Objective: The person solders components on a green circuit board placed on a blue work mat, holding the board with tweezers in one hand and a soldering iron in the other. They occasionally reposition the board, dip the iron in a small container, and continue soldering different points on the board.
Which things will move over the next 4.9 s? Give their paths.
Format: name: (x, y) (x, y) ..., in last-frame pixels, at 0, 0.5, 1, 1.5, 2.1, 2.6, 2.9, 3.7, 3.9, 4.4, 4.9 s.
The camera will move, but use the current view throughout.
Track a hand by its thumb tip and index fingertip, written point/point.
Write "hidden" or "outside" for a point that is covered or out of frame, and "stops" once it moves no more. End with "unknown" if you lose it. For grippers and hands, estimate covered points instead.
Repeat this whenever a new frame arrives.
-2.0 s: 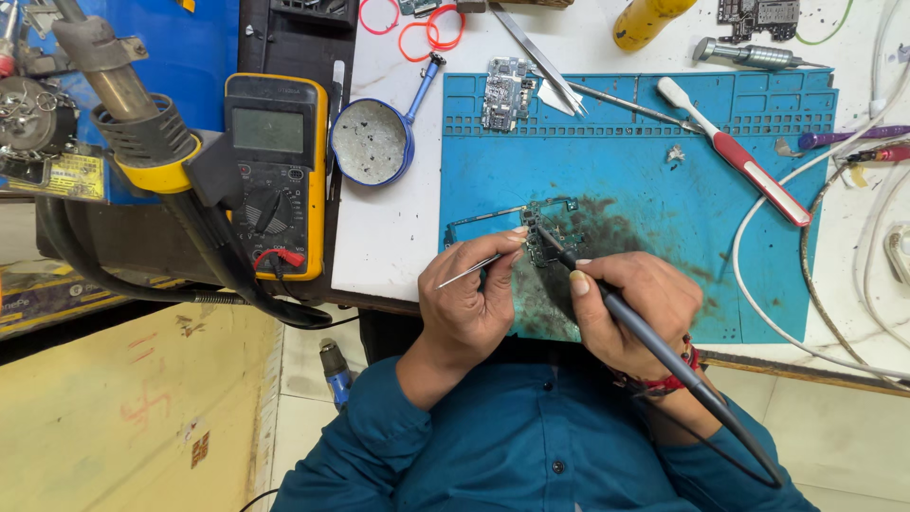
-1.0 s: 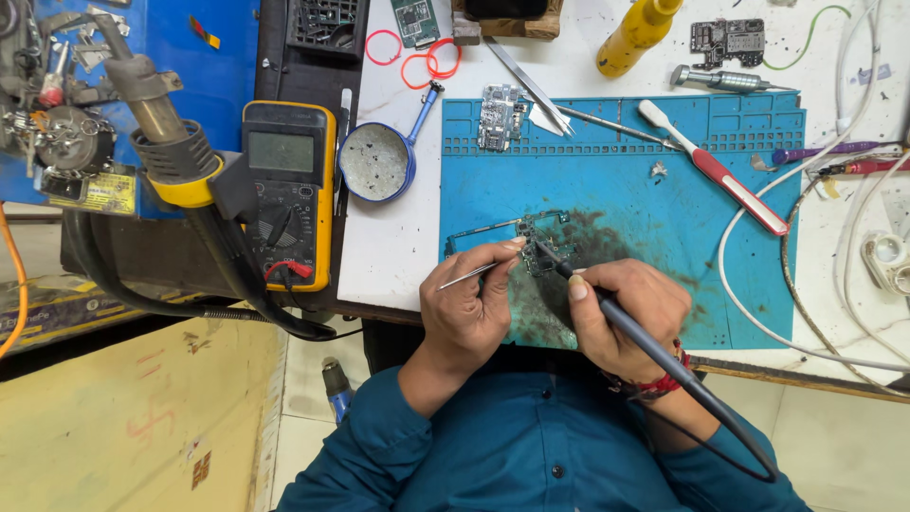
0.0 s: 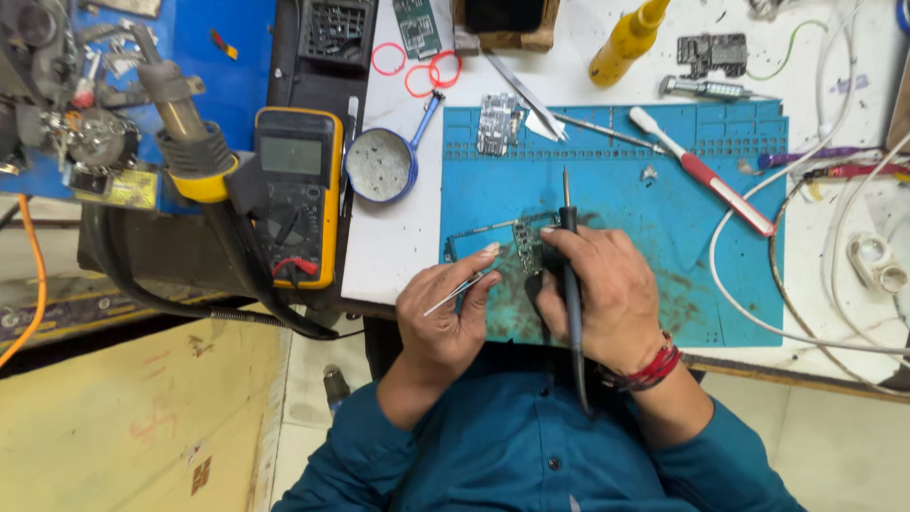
metal tweezers: (461, 289) (452, 291) (460, 261) (474, 270) stops
soldering iron: (572, 277) (570, 282) (608, 286) (630, 308) stops
left hand: (498, 271)/(491, 249) (478, 277)/(472, 261) (496, 254)/(488, 243) (513, 257)/(506, 252) (511, 256)/(505, 251) stops
right hand: (548, 277)/(549, 232) (536, 272)/(550, 240) (569, 256)/(597, 231) (583, 273)/(587, 271) (580, 266)/(584, 266) stops

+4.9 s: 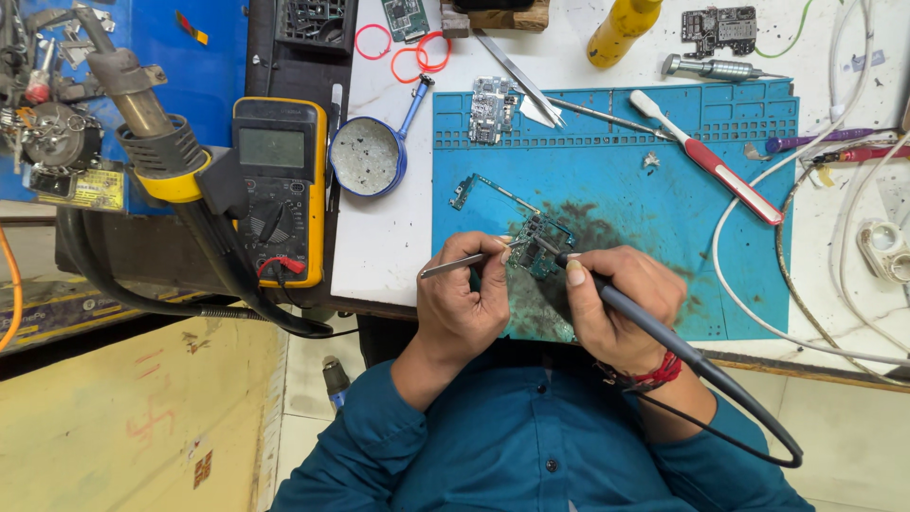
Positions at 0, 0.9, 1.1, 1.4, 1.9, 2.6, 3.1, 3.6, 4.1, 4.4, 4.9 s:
metal tweezers: (466, 260) (465, 261) (465, 262) (465, 262) (467, 262) (467, 260) (462, 253) (439, 239) (453, 253) (460, 254) (461, 254)
soldering iron: (624, 304) (627, 303) (627, 304) (626, 305) (627, 307) (624, 304) (624, 307) (566, 279) (613, 298) (612, 311) (610, 311)
left hand: (503, 248)/(494, 242) (503, 250)/(492, 242) (505, 250)/(494, 242) (504, 249)/(493, 242) (503, 250)/(494, 244) (505, 248)/(495, 241) (501, 247)/(488, 238) (476, 235)/(462, 222) (492, 245)/(482, 237) stops
right hand: (574, 260)/(580, 264) (579, 256)/(586, 264) (580, 256)/(585, 263) (577, 259)/(583, 267) (576, 260)/(584, 265) (573, 260)/(581, 262) (573, 255)/(578, 240) (537, 265)/(541, 231) (560, 256)/(583, 232) (556, 272)/(567, 261) (557, 268)/(565, 262)

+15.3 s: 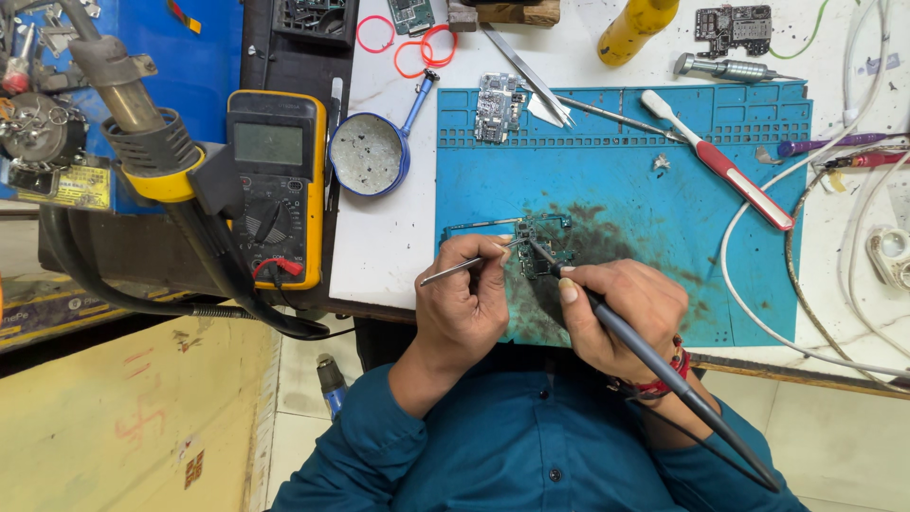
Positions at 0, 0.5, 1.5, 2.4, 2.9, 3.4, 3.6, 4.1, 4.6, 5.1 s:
metal tweezers: (466, 265) (465, 265) (319, 209) (312, 216) (455, 254) (460, 254) stops
soldering iron: (613, 320) (611, 321) (577, 269) (597, 277) (624, 286) (631, 306) (630, 306) (630, 307) (631, 311) (627, 314)
left hand: (501, 251)/(492, 245) (501, 251)/(492, 245) (354, 186)/(343, 178) (343, 195)/(331, 190) (497, 243)/(492, 234) (502, 245)/(498, 236) stops
right hand: (568, 277)/(572, 274) (568, 279)/(573, 276) (528, 270)/(563, 213) (564, 255)/(586, 227) (585, 258)/(613, 238) (583, 268)/(592, 266) (579, 265)/(586, 265) (580, 263)/(588, 266) stops

